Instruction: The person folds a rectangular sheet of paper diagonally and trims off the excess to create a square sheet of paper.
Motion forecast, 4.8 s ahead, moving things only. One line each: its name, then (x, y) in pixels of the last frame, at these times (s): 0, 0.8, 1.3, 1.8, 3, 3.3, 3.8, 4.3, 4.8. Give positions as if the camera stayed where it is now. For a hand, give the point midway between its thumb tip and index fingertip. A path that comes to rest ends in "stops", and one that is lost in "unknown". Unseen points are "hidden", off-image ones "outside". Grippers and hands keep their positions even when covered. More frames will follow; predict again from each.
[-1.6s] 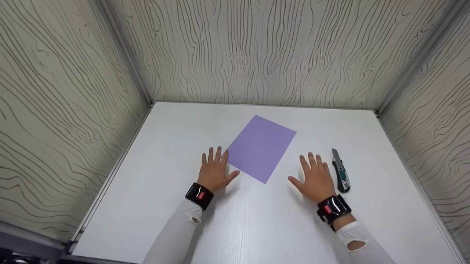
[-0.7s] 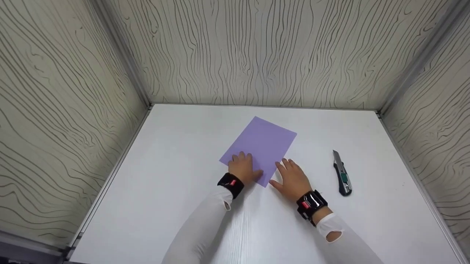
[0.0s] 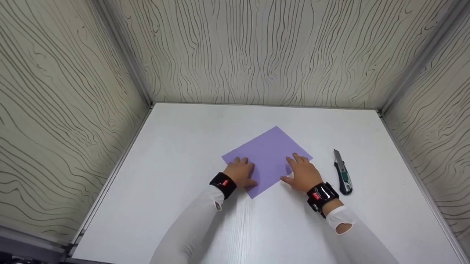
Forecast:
purple sheet of paper: (267, 160) (267, 173) (265, 178) (264, 180) (259, 173) (260, 173) stops
left hand: (260, 183) (258, 182) (266, 189) (261, 189) (256, 195) (256, 191) (252, 191) (250, 190) (255, 182)
right hand: (290, 174) (283, 189) (281, 195) (282, 203) (279, 197) (279, 194) (291, 185) (298, 180) (298, 179)

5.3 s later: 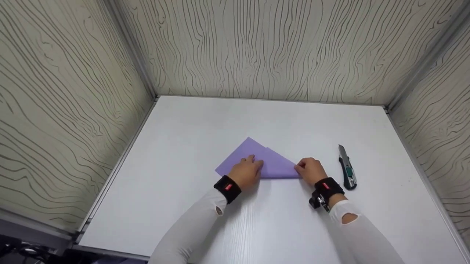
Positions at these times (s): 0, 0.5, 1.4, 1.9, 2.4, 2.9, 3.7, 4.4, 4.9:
right hand: (301, 174) (301, 175) (300, 173) (285, 175) (275, 187) (276, 189) (277, 186) (279, 180) (277, 179)

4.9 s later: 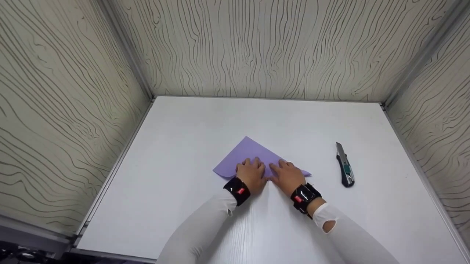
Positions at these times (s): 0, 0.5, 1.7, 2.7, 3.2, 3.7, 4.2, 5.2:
purple sheet of paper: (257, 161) (257, 161) (257, 162) (257, 163) (257, 163) (259, 160) (260, 160) (268, 165)
left hand: (271, 177) (269, 177) (261, 185) (277, 193) (278, 193) (278, 191) (276, 189) (267, 173)
right hand: (275, 177) (281, 178) (284, 181) (285, 191) (299, 192) (302, 193) (307, 196) (300, 224)

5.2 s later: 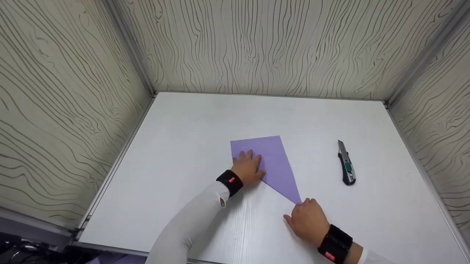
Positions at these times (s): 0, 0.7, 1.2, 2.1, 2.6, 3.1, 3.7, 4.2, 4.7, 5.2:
purple sheet of paper: (269, 162) (269, 163) (276, 170) (281, 173) (282, 173) (282, 172) (282, 168) (285, 155) stops
left hand: (268, 170) (267, 173) (275, 178) (282, 182) (282, 182) (282, 182) (277, 174) (254, 150) (264, 155) (261, 155)
right hand: (300, 221) (302, 221) (300, 196) (297, 164) (296, 164) (297, 165) (299, 167) (303, 155) stops

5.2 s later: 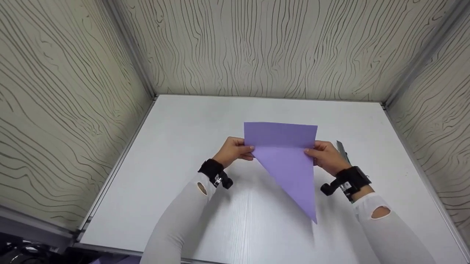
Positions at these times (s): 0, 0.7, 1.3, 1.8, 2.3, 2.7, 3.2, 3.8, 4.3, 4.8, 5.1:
purple sheet of paper: (287, 158) (289, 161) (288, 167) (283, 169) (283, 168) (283, 164) (283, 162) (279, 152) (276, 151) stops
left hand: (261, 155) (259, 155) (256, 154) (258, 155) (259, 157) (268, 159) (273, 158) (275, 153) stops
right hand: (306, 155) (307, 155) (308, 156) (307, 157) (301, 159) (298, 158) (298, 157) (295, 151) (285, 155) (286, 154) (290, 155)

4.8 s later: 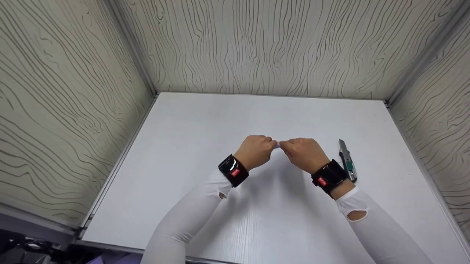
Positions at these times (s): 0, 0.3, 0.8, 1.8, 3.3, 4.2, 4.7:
left hand: (277, 153) (276, 153) (268, 152) (262, 153) (252, 151) (251, 151) (250, 141)
right hand: (288, 152) (293, 153) (292, 156) (299, 155) (304, 154) (310, 153) (312, 154)

